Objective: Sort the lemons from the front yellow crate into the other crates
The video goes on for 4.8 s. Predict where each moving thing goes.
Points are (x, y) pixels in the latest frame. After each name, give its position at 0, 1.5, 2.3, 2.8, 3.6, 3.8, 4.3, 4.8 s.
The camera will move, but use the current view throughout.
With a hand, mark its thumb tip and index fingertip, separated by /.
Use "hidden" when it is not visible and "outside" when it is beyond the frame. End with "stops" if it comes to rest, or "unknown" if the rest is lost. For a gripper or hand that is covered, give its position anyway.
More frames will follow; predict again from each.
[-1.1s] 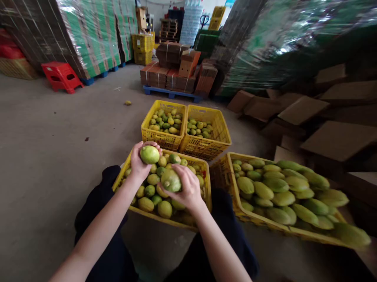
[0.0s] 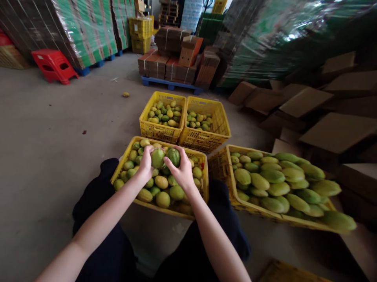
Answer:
smooth light green lemon: hidden (158, 151) (159, 150) (160, 145) (160, 154) (155, 152) (155, 162) (154, 150)
bumpy green lemon: (173, 157) (176, 155) (179, 155) (178, 150) (183, 154) (181, 153) (174, 169) (175, 157)
right hand: (164, 158)/(172, 148) (166, 167)/(175, 143) (167, 165)/(179, 142) (169, 165)/(182, 141) (191, 147)/(187, 146) (189, 148)/(185, 145) (178, 154)/(169, 160) (180, 151)/(173, 150)

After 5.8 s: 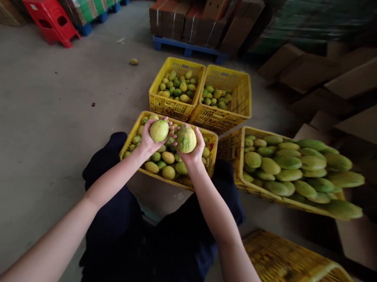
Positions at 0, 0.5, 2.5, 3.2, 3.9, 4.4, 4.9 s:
bumpy green lemon: (186, 140) (188, 140) (206, 133) hidden hidden hidden hidden
green and pale yellow lemon: hidden hidden hidden hidden (180, 156) (212, 147) (206, 146)
left hand: (157, 120)/(167, 115) (159, 122)/(163, 114) (142, 154)/(143, 147) (143, 156)/(147, 149) (153, 140)/(151, 138) (152, 148)/(148, 143) (154, 150)/(148, 146)
right hand: (192, 127)/(186, 126) (197, 124)/(188, 126) (215, 116)/(206, 120) (195, 141)/(192, 140) (177, 144)/(172, 145) (213, 137)/(211, 135) (207, 137)/(207, 135)

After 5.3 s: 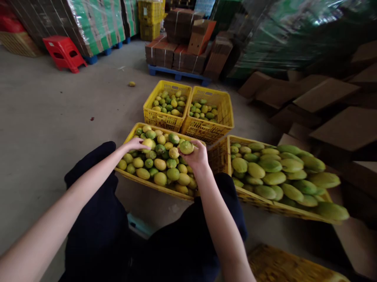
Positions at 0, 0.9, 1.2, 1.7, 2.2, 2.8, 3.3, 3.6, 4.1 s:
green and pale yellow lemon: (186, 147) (169, 144) (166, 146) (159, 150) (172, 142) (175, 142) (175, 146) (168, 152) (169, 139)
bright yellow lemon: (147, 144) (152, 142) (151, 143) (148, 137) (158, 140) (157, 135) (159, 141) (157, 140) (152, 137)
left hand: (150, 150)/(146, 146) (152, 129)/(154, 140) (149, 129)/(151, 135) (142, 126)/(146, 128) (156, 132)/(162, 138) (162, 142)/(157, 127) (165, 152)/(164, 135) (162, 140)/(161, 132) (149, 132)/(158, 134)
right hand: (190, 141)/(189, 140) (160, 150)/(166, 136) (160, 152)/(161, 138) (151, 156)/(156, 143) (161, 146)/(170, 135) (167, 143)/(173, 136) (162, 148)/(167, 142) (167, 140)/(167, 139) (172, 141)/(169, 137)

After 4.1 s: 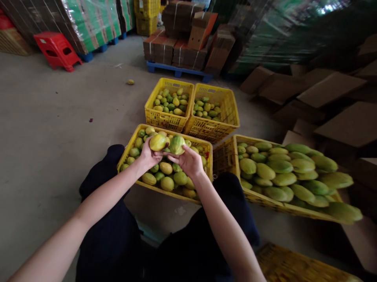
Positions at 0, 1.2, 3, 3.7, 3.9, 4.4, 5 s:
green and pale yellow lemon: (177, 145) (176, 139) hidden (175, 148) (172, 139) (170, 139) (169, 143)
bright yellow lemon: (158, 142) (162, 137) (178, 146) (191, 142) (202, 140) (189, 142) (185, 145)
left hand: (154, 136)/(164, 138) (156, 132)/(165, 133) (174, 144)/(177, 130) (180, 161)/(177, 139) (179, 150)/(172, 129) (176, 146)/(169, 131) (174, 143)/(175, 132)
right hand: (181, 148)/(177, 142) (180, 131)/(170, 141) (177, 143)/(171, 146) (193, 140)/(183, 140) (197, 138)/(195, 137) (178, 149)/(189, 133) (181, 142)/(185, 138)

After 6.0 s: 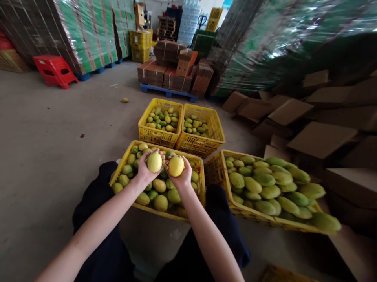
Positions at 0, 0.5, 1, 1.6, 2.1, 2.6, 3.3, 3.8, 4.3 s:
green and pale yellow lemon: (154, 162) (155, 157) (154, 162) (152, 158) (153, 164) (151, 158) (157, 260) hidden hidden
bright yellow lemon: (176, 166) (188, 157) (189, 167) (180, 167) (177, 172) (181, 167) (206, 165) (200, 161) (161, 180)
left hand: (153, 152)/(156, 148) (151, 149)/(160, 145) (151, 148)/(161, 149) (151, 148)/(156, 147) (151, 150)/(151, 154) (146, 151)/(151, 144) (173, 262)/(167, 259) (140, 124)/(141, 126) (154, 168)/(145, 173)
right hand: (180, 155)/(175, 155) (195, 154)/(186, 148) (197, 154)/(184, 156) (185, 156)/(176, 155) (179, 156)/(173, 162) (186, 161)/(181, 157) (213, 160)/(208, 157) (207, 156)/(202, 155) (161, 166)/(163, 167)

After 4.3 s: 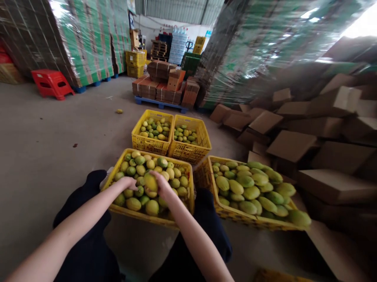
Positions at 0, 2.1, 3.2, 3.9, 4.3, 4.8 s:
pale yellow-green lemon: hidden hidden (134, 163) (142, 156) (132, 150) (149, 171)
orange-yellow lemon: (151, 193) (151, 193) (151, 193) (143, 177) (174, 166) (163, 174)
left hand: (146, 173)/(137, 178) (149, 182)/(146, 177) (131, 154)/(134, 153) (138, 151)/(145, 150) (127, 145)/(132, 144) (148, 157)/(151, 163)
right hand: (151, 170)/(153, 171) (163, 186)/(164, 180) (163, 189)/(164, 183) (144, 181)/(146, 177) (180, 161)/(167, 158) (169, 165)/(159, 167)

